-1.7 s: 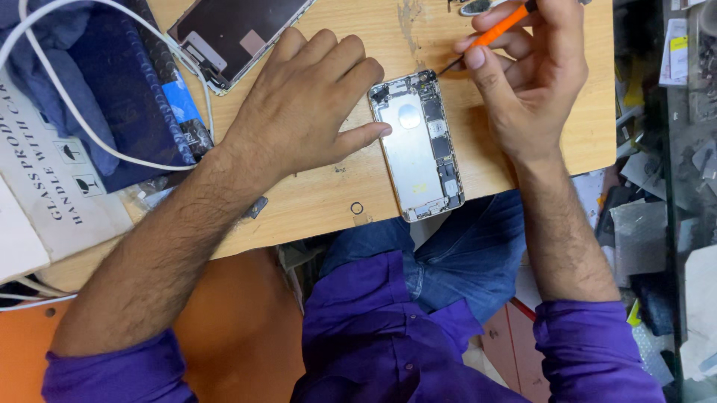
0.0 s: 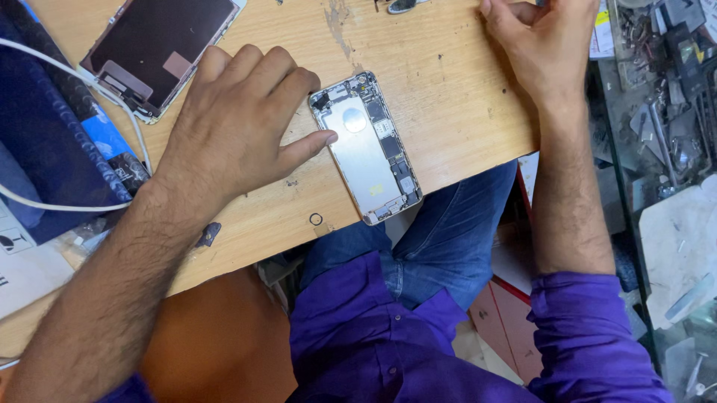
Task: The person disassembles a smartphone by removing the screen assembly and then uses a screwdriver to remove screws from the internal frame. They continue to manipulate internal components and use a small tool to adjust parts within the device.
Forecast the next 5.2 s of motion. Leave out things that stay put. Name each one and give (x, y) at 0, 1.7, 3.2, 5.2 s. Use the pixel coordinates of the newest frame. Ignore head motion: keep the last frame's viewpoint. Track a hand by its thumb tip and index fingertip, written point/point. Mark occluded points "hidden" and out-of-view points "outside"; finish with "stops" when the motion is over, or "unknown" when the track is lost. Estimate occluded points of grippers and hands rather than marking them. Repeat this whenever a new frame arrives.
left hand: (329, 141)/(308, 86) (323, 145)/(300, 95) (325, 145)/(298, 99) (342, 186)/(331, 124)
right hand: (494, 3)/outside (379, 13)/(398, 26) (372, 102)/(366, 88) (435, 47)/(436, 21)

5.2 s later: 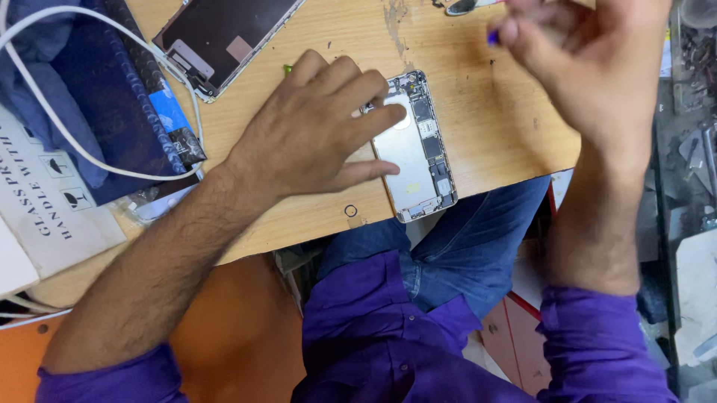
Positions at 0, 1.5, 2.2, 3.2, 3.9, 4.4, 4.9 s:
opened smartphone body: (412, 147) (420, 165) (430, 97) (427, 95) (428, 92) (436, 100) (431, 105)
small blue-handled pin tool: (494, 38) (479, 181) (469, 82) (459, 87) (459, 88) (530, 104) hidden
left hand: (391, 175)/(388, 114) (406, 245)/(438, 151) (385, 164)/(442, 76) (384, 152)/(441, 78) (383, 148)/(434, 80) (392, 157)/(436, 90) (399, 164)/(432, 96)
right hand: (500, 46)/(507, 19) (482, 185)/(505, 184) (481, 85)/(493, 68) (457, 100)/(476, 81) (463, 96)/(480, 86) (513, 109)/(505, 102) (470, 121)/(473, 101)

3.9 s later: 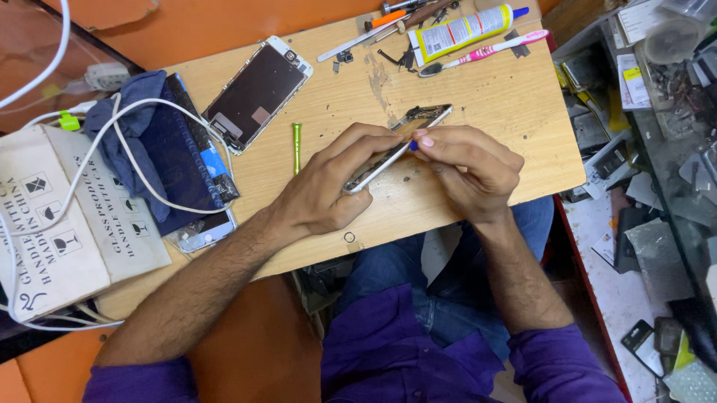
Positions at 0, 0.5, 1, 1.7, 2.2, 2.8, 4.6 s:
opened smartphone body: (397, 149) (405, 155) (403, 159) (402, 160) (399, 157) (392, 159) (394, 173)
small blue-handled pin tool: (413, 144) (478, 153) hidden hidden (470, 172) (538, 147) hidden
left hand: (360, 194)/(396, 140) (371, 202)/(400, 147) (381, 208)/(398, 152) (383, 211)/(396, 154) (388, 206)/(395, 146) (402, 237)/(388, 154) (389, 243)/(383, 160)
right hand: (420, 151)/(427, 142) (466, 158)/(456, 153) (435, 170)/(432, 154) (427, 159)/(441, 163) (437, 161)/(445, 156) (494, 138)/(492, 132) (449, 73)/(447, 67)

